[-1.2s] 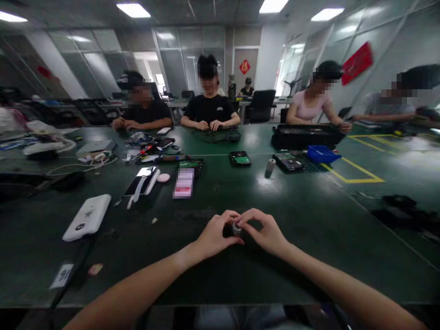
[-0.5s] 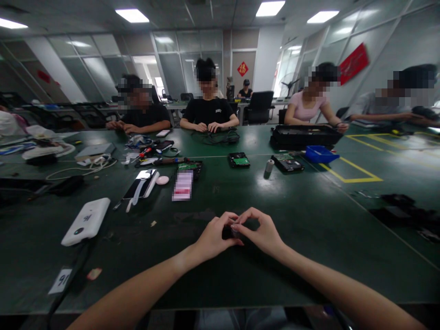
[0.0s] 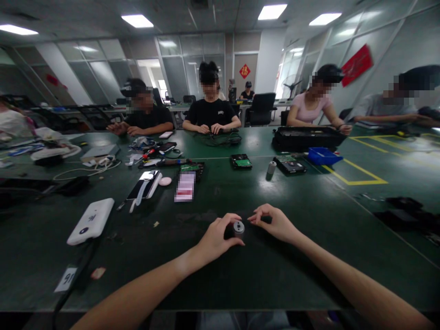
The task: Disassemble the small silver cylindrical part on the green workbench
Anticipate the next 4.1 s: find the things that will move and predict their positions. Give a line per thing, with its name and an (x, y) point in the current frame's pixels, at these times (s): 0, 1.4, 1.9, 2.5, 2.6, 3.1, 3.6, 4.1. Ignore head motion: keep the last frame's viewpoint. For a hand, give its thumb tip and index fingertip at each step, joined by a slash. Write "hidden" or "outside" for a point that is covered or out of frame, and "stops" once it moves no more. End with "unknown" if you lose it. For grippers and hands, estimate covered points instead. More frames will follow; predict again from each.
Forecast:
right hand: (255, 222)/(258, 224) (243, 229)/(245, 233) (241, 226)/(244, 228) (244, 226)/(242, 229) (244, 225)/(242, 230) (254, 223)/(261, 229) (252, 225)/(250, 221) (243, 226)/(237, 225)

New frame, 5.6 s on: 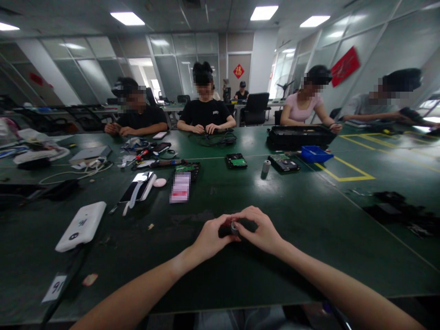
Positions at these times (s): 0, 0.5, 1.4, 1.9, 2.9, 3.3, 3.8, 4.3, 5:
right hand: (238, 226)/(232, 220) (244, 214)/(241, 212) (252, 208)/(254, 213) (249, 224)/(246, 218) (239, 224)/(235, 222) (239, 223)/(239, 223) (238, 225)/(231, 223) (246, 218)/(242, 218) (247, 221)/(245, 219)

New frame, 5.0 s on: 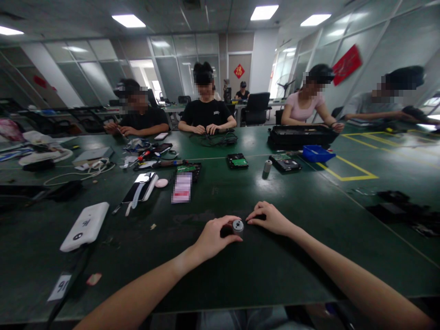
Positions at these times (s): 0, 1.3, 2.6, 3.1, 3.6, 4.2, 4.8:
right hand: (249, 221)/(247, 220) (238, 226)/(234, 225) (239, 223)/(235, 222) (249, 226)/(245, 222) (248, 217)/(246, 215) (240, 224)/(235, 223) (241, 223)/(237, 222)

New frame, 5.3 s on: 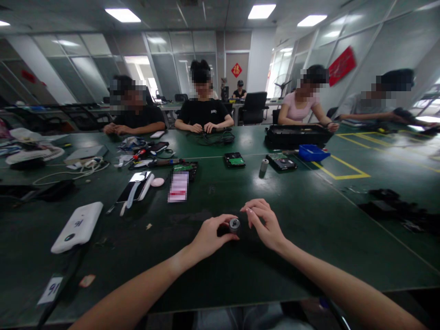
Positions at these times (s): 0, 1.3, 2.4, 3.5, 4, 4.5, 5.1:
right hand: (249, 211)/(251, 227) (235, 224)/(234, 220) (242, 217)/(243, 216) (237, 223)/(238, 213) (236, 226)/(236, 219) (236, 228)/(235, 221) (242, 215)/(244, 211)

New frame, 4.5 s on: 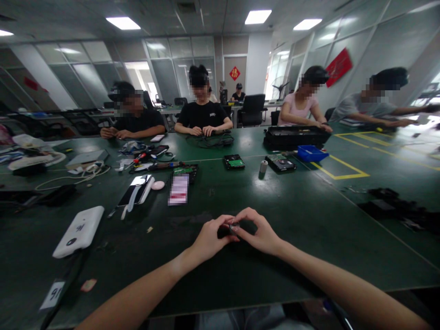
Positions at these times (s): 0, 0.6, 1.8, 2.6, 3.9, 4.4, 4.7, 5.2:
right hand: (236, 229)/(235, 223) (242, 216)/(244, 212) (240, 224)/(238, 224) (237, 225)/(236, 224) (240, 222)/(239, 223) (237, 225)/(237, 223) (244, 215)/(243, 214) (247, 227)/(245, 221)

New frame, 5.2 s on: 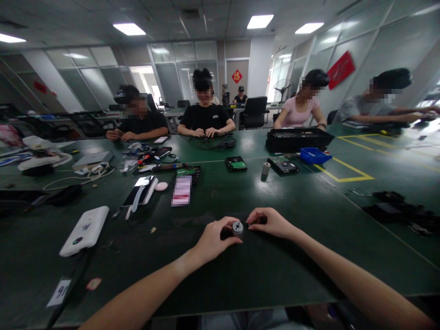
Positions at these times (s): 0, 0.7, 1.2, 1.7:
right hand: (250, 228)/(248, 223) (242, 225)/(242, 224) (241, 226)/(240, 229) (240, 226)/(238, 226)

